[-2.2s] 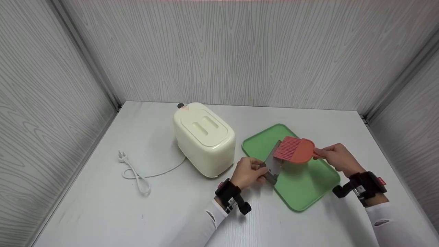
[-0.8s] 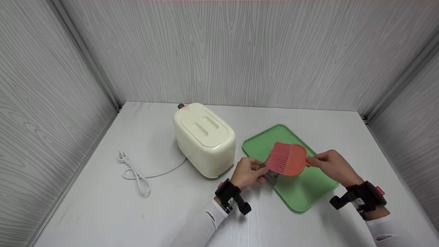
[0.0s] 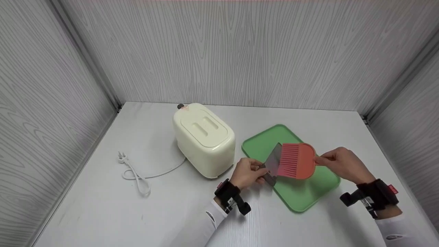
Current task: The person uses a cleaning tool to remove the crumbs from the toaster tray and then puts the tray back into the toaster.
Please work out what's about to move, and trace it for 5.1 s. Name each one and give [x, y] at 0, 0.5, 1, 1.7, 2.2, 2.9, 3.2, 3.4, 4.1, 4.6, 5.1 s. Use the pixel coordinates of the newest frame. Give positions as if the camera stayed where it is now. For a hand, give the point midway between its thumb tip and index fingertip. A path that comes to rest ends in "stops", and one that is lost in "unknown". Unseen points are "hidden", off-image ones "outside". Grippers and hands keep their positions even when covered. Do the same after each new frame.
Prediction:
orange-red hand brush: [298, 161] [304, 157] [313, 152] [294, 158] [295, 161] [300, 158] [303, 155] [305, 154] [306, 146] [302, 149] [307, 153]
right hand: [310, 157] [316, 155] [326, 150] [306, 157] [306, 162] [311, 161] [314, 158] [317, 155] [320, 146] [315, 148] [321, 151]

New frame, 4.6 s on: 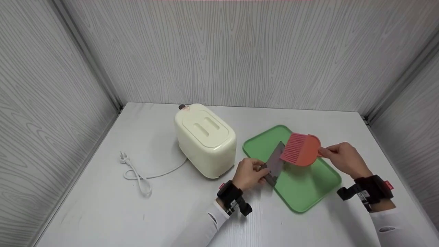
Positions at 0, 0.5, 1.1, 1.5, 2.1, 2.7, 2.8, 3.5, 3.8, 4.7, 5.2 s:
orange-red hand brush: [303, 150] [308, 153] [311, 140] [301, 139] [303, 147] [308, 151] [309, 151] [308, 150] [302, 153] [296, 153] [297, 149]
right hand: [315, 148] [321, 151] [324, 141] [313, 140] [316, 147] [322, 150] [323, 150] [322, 152] [314, 157] [308, 160] [308, 155]

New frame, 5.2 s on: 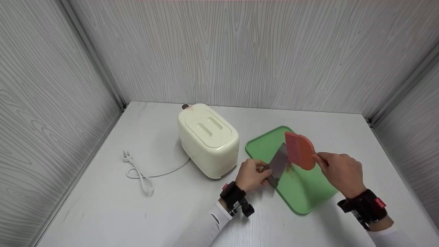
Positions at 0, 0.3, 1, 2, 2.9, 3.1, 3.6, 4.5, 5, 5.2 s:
orange-red hand brush: [300, 151] [303, 147] [309, 142] [301, 144] [301, 147] [297, 149] [297, 149] [302, 141] [296, 137] [297, 139]
right hand: [311, 157] [314, 156] [321, 151] [312, 150] [313, 154] [309, 154] [308, 155] [313, 148] [308, 145] [308, 146]

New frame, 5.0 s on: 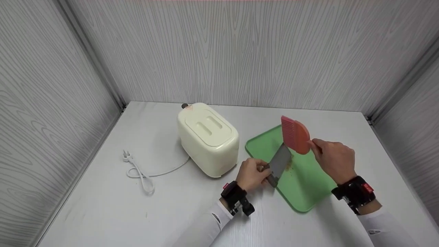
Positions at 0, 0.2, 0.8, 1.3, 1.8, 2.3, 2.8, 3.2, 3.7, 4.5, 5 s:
orange-red hand brush: [296, 135] [297, 137] [301, 147] [305, 143] [299, 153] [293, 162] [292, 163] [295, 159] [300, 153] [308, 145] [302, 140]
right hand: [307, 143] [308, 144] [314, 154] [317, 149] [312, 155] [307, 165] [306, 170] [308, 165] [314, 160] [319, 153] [313, 146]

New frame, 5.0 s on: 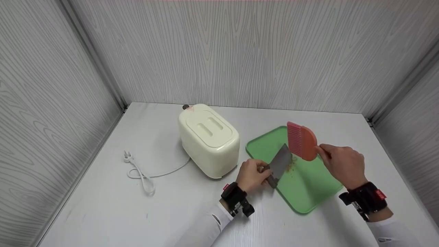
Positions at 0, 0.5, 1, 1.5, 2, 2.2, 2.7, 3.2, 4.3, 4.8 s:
orange-red hand brush: [303, 141] [300, 144] [303, 149] [306, 149] [295, 162] [290, 164] [287, 167] [289, 164] [296, 156] [301, 151]
gray metal crumb tray: [279, 165] [279, 164] [279, 165] [278, 164] [274, 168] [272, 172] [271, 178] [272, 175] [277, 167] [279, 165]
right hand: [314, 148] [313, 151] [314, 153] [318, 155] [310, 168] [308, 172] [302, 172] [303, 169] [310, 162] [315, 160]

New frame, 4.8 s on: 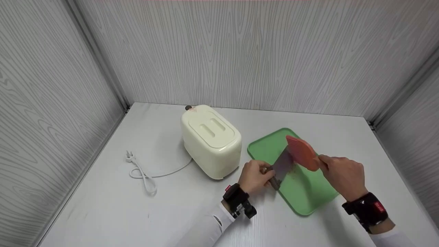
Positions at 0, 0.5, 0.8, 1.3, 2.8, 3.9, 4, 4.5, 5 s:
orange-red hand brush: [303, 153] [305, 151] [308, 148] [301, 140] [308, 149] [304, 153] [303, 153] [305, 151] [308, 153]
right hand: [317, 162] [318, 159] [320, 156] [312, 148] [322, 158] [314, 165] [314, 165] [315, 164] [318, 165]

